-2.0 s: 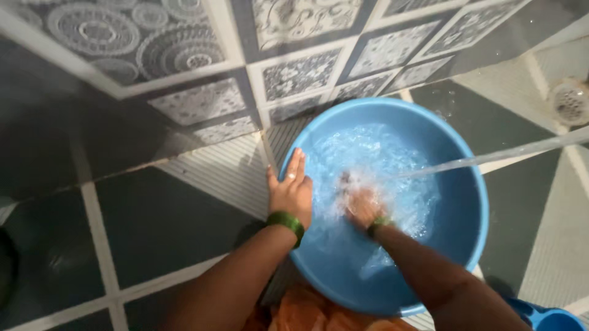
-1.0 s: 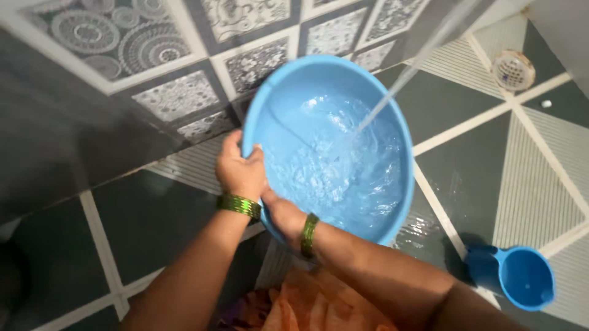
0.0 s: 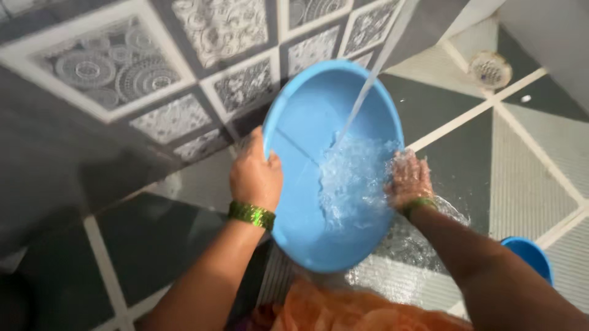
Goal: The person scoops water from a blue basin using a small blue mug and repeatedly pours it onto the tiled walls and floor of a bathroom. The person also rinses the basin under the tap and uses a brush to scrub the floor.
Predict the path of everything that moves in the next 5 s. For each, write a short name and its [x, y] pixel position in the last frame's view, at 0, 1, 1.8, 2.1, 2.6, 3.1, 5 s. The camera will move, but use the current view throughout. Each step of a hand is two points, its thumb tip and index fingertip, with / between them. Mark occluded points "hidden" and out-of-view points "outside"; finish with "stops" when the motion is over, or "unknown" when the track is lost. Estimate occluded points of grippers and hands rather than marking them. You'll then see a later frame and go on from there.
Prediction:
blue plastic basin: [333, 166] [324, 161] [327, 179] [338, 164] [347, 191] [350, 201] [326, 161]
left hand: [276, 158]/[262, 133] [269, 154]/[249, 135] [268, 164]/[246, 141] [277, 166]/[253, 145] [256, 181]/[260, 176] [274, 189]/[263, 181] [255, 124]/[261, 143]
right hand: [365, 225]/[372, 199] [372, 191]/[357, 166] [311, 257]/[296, 235] [380, 167]/[379, 153] [287, 209]/[275, 204] [402, 157]/[415, 148] [285, 184]/[284, 151]

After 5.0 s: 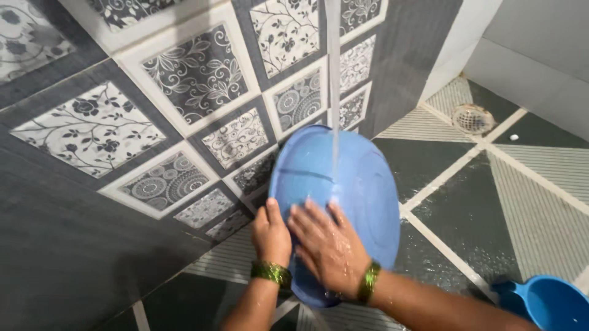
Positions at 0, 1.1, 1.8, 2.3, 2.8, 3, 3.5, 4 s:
blue plastic basin: [336, 213] [340, 206] [339, 206] [339, 206] [335, 207] [332, 207] [330, 227] [321, 221]
left hand: [272, 198]/[280, 212] [272, 214]/[283, 223] [279, 222]/[285, 231] [282, 221]/[281, 238] [279, 233]/[279, 247] [280, 248]/[277, 254] [265, 220]/[263, 234] [252, 228]/[254, 240]
right hand: [306, 242]/[299, 215] [290, 218]/[289, 179] [332, 121]/[332, 121] [368, 121]/[359, 129] [311, 157]/[321, 140] [339, 120]/[333, 117] [323, 158]/[316, 149] [328, 145]/[324, 149]

